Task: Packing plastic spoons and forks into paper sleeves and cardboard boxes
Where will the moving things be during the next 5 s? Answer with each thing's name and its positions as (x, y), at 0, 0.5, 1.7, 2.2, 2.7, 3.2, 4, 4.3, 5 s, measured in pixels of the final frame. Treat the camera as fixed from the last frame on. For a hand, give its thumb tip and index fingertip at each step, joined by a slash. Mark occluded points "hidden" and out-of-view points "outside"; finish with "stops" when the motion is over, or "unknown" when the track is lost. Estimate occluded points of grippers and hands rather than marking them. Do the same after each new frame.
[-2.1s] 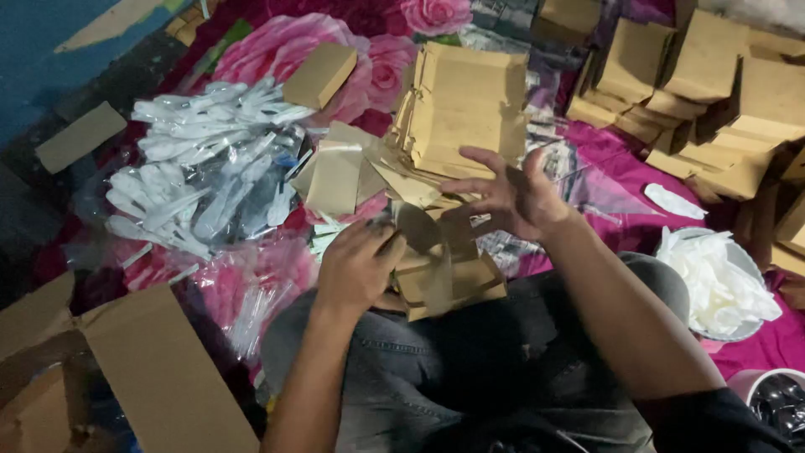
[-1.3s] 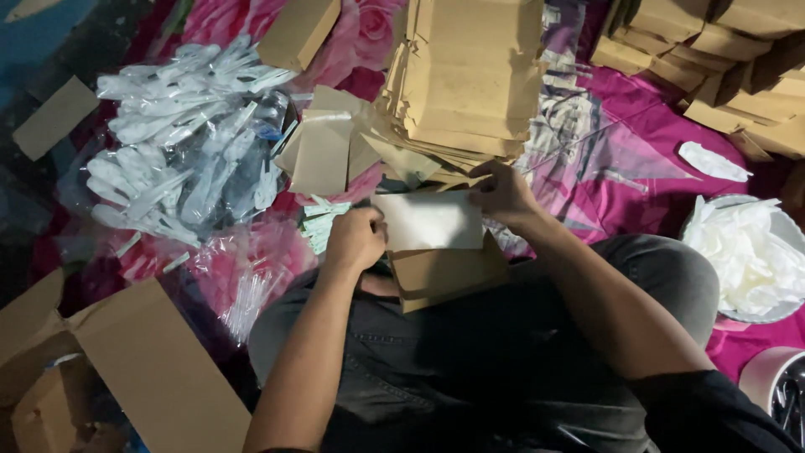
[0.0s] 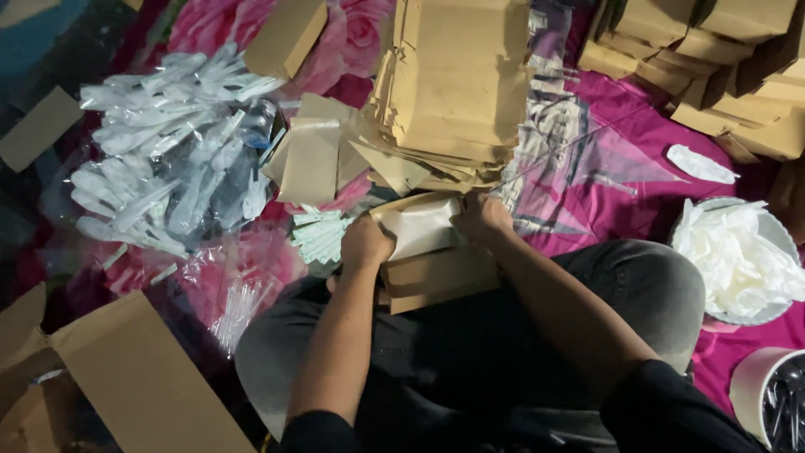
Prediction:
white paper napkin: hidden hidden hidden hidden hidden (804, 368) (537, 411) (512, 387) (543, 370)
left hand: (381, 226)/(372, 227) (374, 239)/(361, 225) (389, 229)/(393, 227) (310, 277)/(302, 288) unknown
right hand: (455, 217)/(467, 208) (454, 240)/(466, 206) (449, 220)/(439, 220) (631, 351)/(628, 308) (699, 268)/(699, 247) outside/(802, 344) outside (794, 395)/outside outside

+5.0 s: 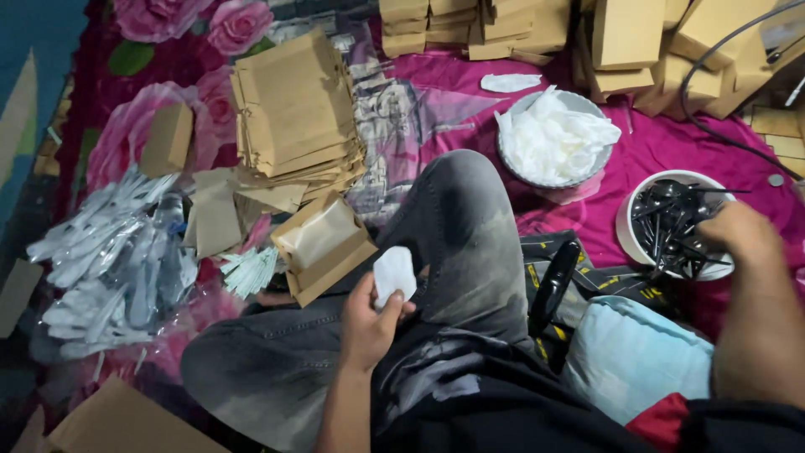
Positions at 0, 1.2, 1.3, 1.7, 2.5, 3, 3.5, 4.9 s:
white paper napkin: (395, 277) (284, 421) (281, 414) (285, 402) (284, 376) (287, 377) (275, 377) (253, 390)
black plastic spork: (693, 237) (283, 365) (285, 357) (284, 362) (311, 311) (331, 326) (313, 309) (322, 283)
left hand: (399, 293)/(399, 286) (277, 422)/(282, 411) (272, 422)/(277, 411) (266, 408)/(268, 412) (228, 394)/(208, 380) (223, 380)/(209, 379) (214, 386)/(198, 391) (291, 382)/(209, 383)
right hand: (708, 231)/(713, 221) (287, 405)/(295, 402) (286, 395)/(294, 393) (302, 403)/(303, 380) (320, 351)/(321, 336) (331, 363)/(336, 353) (316, 352)/(321, 341) (334, 294)/(322, 299)

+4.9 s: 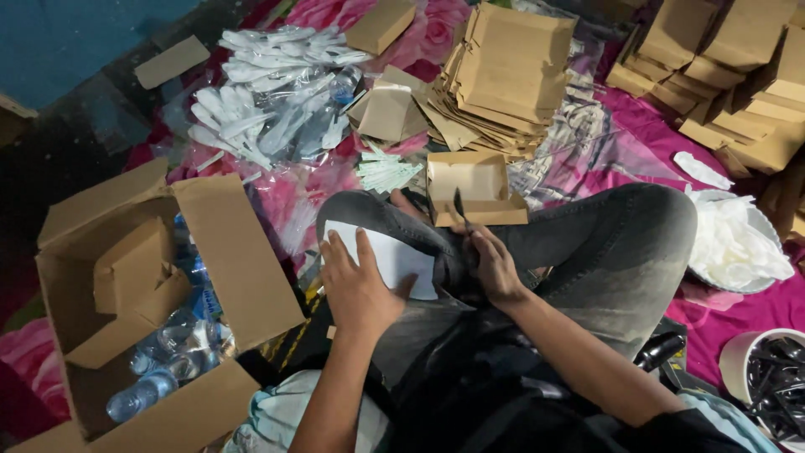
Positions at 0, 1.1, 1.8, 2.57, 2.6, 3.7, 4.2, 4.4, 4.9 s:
black plastic spork: (464, 219) (387, 254) (393, 244) (388, 254) (388, 251) (392, 243) (397, 240) (377, 256) (379, 261)
left hand: (413, 276)/(355, 229) (361, 277)/(338, 225) (363, 275)/(346, 230) (361, 274)/(347, 231) (360, 274)/(347, 230) (359, 275)/(345, 232) (364, 275)/(348, 230) (363, 277)/(347, 230) (332, 249)/(308, 223)
right hand: (469, 235)/(453, 232) (403, 263)/(392, 254) (408, 262)/(404, 250) (394, 266)/(397, 265) (394, 264)/(397, 262) (407, 249)/(400, 249) (410, 253)/(405, 241) (395, 264)/(388, 249) (396, 270)/(391, 260)

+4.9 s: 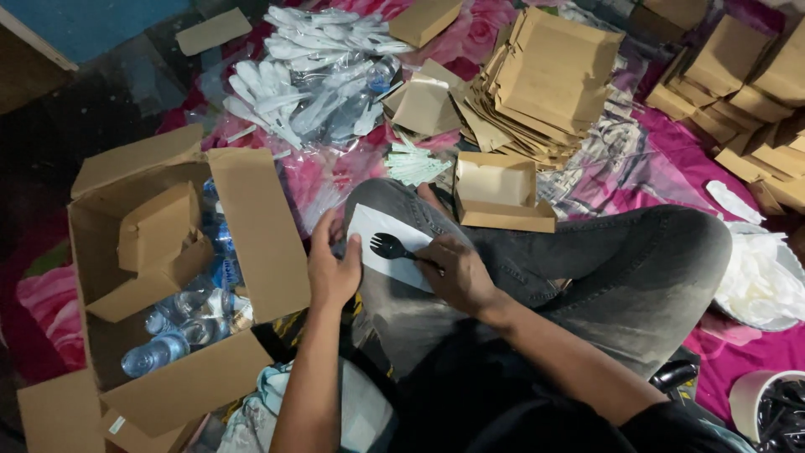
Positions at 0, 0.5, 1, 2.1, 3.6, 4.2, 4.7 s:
white paper napkin: (396, 252) (397, 251) (405, 255) (408, 255) stops
left hand: (358, 235)/(337, 208) (355, 234)/(349, 234) (372, 237)/(369, 232) (397, 264)/(404, 258) (377, 242)/(372, 241) (369, 244)/(363, 250) (366, 240)/(360, 245)
right hand: (420, 264)/(415, 254) (419, 260)/(415, 255) (422, 264)/(420, 261) (423, 247)/(384, 242) (457, 247)/(456, 257) (440, 267)/(447, 273) (446, 262)/(458, 262)

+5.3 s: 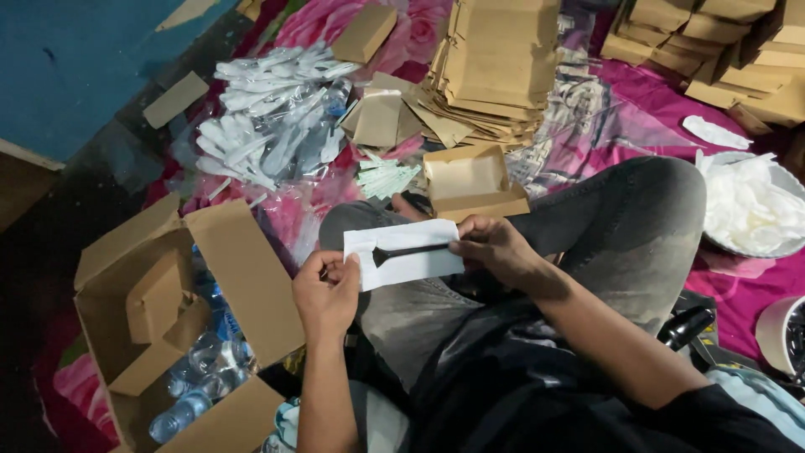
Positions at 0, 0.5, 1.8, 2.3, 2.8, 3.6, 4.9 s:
white paper napkin: (402, 253) (408, 261) (423, 269) (420, 263) (414, 269) (413, 268) (419, 257)
black plastic spork: (406, 252) (413, 257) (417, 260) (399, 281) hidden hidden hidden
left hand: (350, 261)/(346, 263) (361, 264)/(361, 256) (380, 269)/(380, 273) (382, 270)/(380, 265) (379, 267)/(374, 261) (381, 271)/(374, 258) (371, 267)/(371, 248)
right hand: (452, 250)/(457, 244) (458, 253)/(457, 245) (453, 233)/(467, 247) (448, 250)/(465, 246) (447, 256)/(447, 250) (452, 254)/(451, 249) (454, 248)/(450, 246)

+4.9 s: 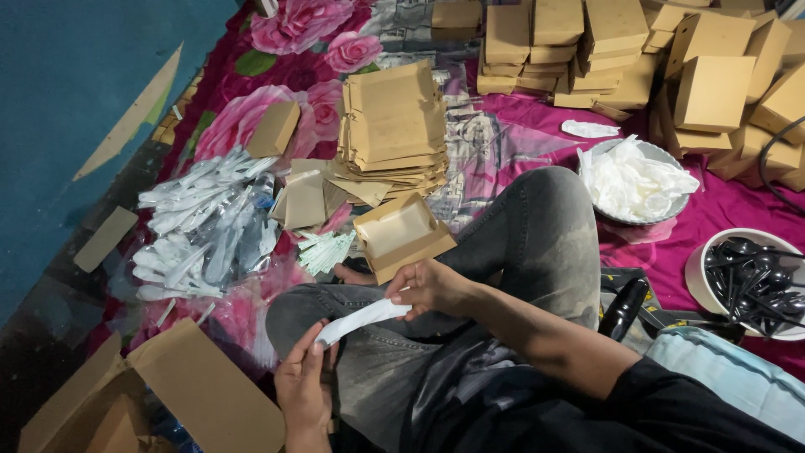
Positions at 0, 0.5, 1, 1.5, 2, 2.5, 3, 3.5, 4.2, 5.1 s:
left hand: (320, 345)/(318, 325) (329, 348)/(311, 324) (327, 348)/(328, 334) (320, 343)/(327, 336) (318, 340)/(309, 328) (317, 337)/(314, 331) (322, 340)/(328, 338) (323, 342)/(326, 340) (313, 343)/(313, 337) (310, 346)/(312, 339)
right hand: (390, 301)/(388, 299) (393, 303)/(389, 298) (395, 305)/(394, 305) (391, 319)/(390, 313) (395, 311)/(394, 307) (396, 303)/(391, 296) (397, 299)/(396, 297) (392, 304)/(399, 311) (387, 318)/(386, 310) (385, 317)/(383, 312)

